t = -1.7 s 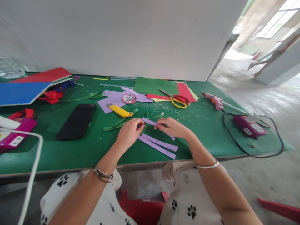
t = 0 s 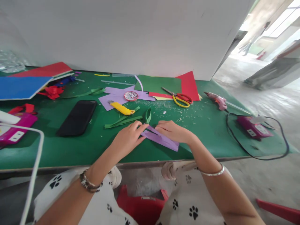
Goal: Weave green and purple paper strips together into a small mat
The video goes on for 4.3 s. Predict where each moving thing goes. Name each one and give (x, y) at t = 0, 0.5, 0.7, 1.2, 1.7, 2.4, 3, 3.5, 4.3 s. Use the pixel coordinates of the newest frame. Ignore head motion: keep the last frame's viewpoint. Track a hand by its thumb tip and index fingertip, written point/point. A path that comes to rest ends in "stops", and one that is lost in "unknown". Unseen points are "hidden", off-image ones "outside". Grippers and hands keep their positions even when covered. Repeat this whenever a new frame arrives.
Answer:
left hand: (142, 136)/(147, 127) (144, 136)/(146, 127) (143, 136)/(145, 128) (146, 134)/(146, 124) (143, 131)/(144, 123) (144, 132)/(147, 125) (144, 132)/(147, 125) (142, 132)/(147, 128) (144, 143)/(148, 138)
right hand: (156, 128)/(160, 137) (148, 124)/(142, 123) (148, 123)/(145, 122) (150, 119)/(149, 122) (149, 121)/(148, 124) (148, 121)/(148, 123) (147, 121)/(147, 122) (151, 119)/(149, 114) (158, 134)/(150, 132)

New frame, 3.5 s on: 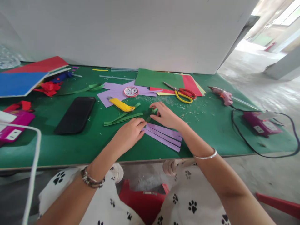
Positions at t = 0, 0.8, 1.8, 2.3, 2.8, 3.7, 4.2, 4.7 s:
left hand: (143, 130)/(148, 125) (144, 141)/(149, 135) (150, 136)/(153, 125) (148, 135)/(152, 124) (149, 139)/(152, 128) stops
right hand: (152, 115)/(150, 110) (159, 132)/(151, 129) (155, 132)/(150, 133) (157, 131)/(152, 132) (158, 131)/(152, 132) (162, 156)/(157, 138) (157, 143)/(148, 130) (158, 140)/(148, 131)

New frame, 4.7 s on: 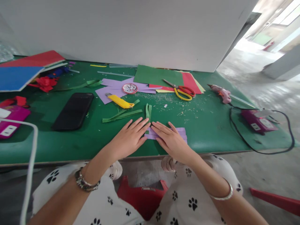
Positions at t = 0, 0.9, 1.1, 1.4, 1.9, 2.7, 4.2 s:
purple paper strip: (167, 130) (167, 130) (167, 130) (167, 130) (167, 130) (161, 129) (162, 130)
right hand: (158, 137)/(148, 128) (161, 127)/(155, 121) (158, 116)/(145, 114) (150, 114)/(149, 115) (149, 111)/(152, 111) (153, 130)/(147, 129) (159, 130)/(154, 132)

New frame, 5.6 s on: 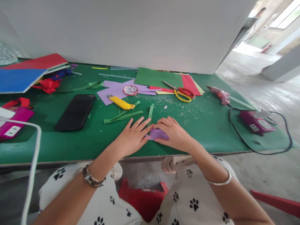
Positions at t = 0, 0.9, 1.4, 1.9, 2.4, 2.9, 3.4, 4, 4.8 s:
purple paper strip: (161, 131) (163, 127) (161, 128) (167, 126) stops
purple paper strip: (161, 135) (161, 132) (161, 132) (161, 132) (161, 132) (161, 132) (161, 132) (161, 132) (171, 130)
purple paper strip: (159, 137) (168, 136) stops
green paper strip: (123, 117) (123, 117) (123, 117) (123, 117) (122, 119) (131, 95) (160, 104) (167, 96) (179, 99)
left hand: (148, 136)/(153, 127) (150, 133)/(152, 123) (149, 134)/(150, 120) (150, 134)/(150, 123) (150, 134)/(150, 123) (150, 134)/(152, 122) (150, 136)/(151, 122) (150, 136)/(152, 122) (149, 135)/(154, 133)
right hand: (154, 139)/(151, 129) (158, 127)/(154, 125) (156, 129)/(152, 129) (145, 117)/(139, 116) (135, 116)/(131, 116) (148, 102)/(145, 101) (165, 112)/(166, 119) (175, 111)/(170, 113) (178, 115)/(177, 119)

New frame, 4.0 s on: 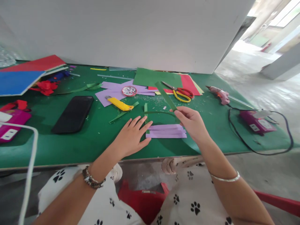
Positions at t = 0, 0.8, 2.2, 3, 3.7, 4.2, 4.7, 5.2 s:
purple paper strip: (166, 132) (168, 132) (169, 138) (169, 135) (140, 113) (131, 119) (129, 121) (128, 122)
green paper strip: (166, 97) (178, 100) (183, 99) (218, 102) (175, 104) (157, 117) (158, 115) (145, 122)
left hand: (149, 137)/(151, 123) (147, 136)/(153, 135) (151, 136)/(151, 135) (151, 134)/(150, 137) (150, 132)/(150, 134) stops
right hand: (174, 112)/(169, 114) (176, 116)/(176, 120) (175, 116)/(173, 117) (190, 116)/(189, 117) (175, 123)/(173, 127) (161, 136)/(159, 138) (159, 135)/(158, 134) (156, 139)/(153, 140)

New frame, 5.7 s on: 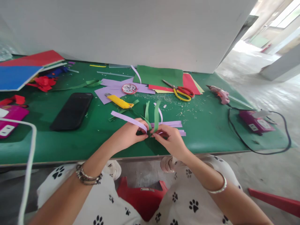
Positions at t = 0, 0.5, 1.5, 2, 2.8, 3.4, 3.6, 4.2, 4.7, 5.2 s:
purple paper strip: (129, 119) (130, 122) (129, 124) (133, 121) (139, 133) (154, 114) (167, 112) (172, 117) (171, 117) (168, 117)
green paper strip: (157, 116) (152, 117) (155, 116) (154, 117) (140, 124) (142, 117) (145, 114) (148, 119) stops
left hand: (148, 136)/(148, 134) (145, 136)/(149, 132) (146, 138)/(149, 134) (147, 134)/(153, 128) (151, 135)/(156, 124) (143, 128)/(148, 131) (144, 129)/(150, 130) (145, 132)/(148, 132) (148, 136)/(146, 134) (150, 134)/(147, 134)
right hand: (153, 134)/(151, 135) (154, 135)/(154, 134) (155, 135)/(157, 137) (155, 138)/(157, 140) (154, 139)/(151, 141) (156, 132)/(150, 127) (158, 131)/(152, 125) (155, 134)/(154, 134) (153, 131)/(153, 133) (154, 132)/(151, 134)

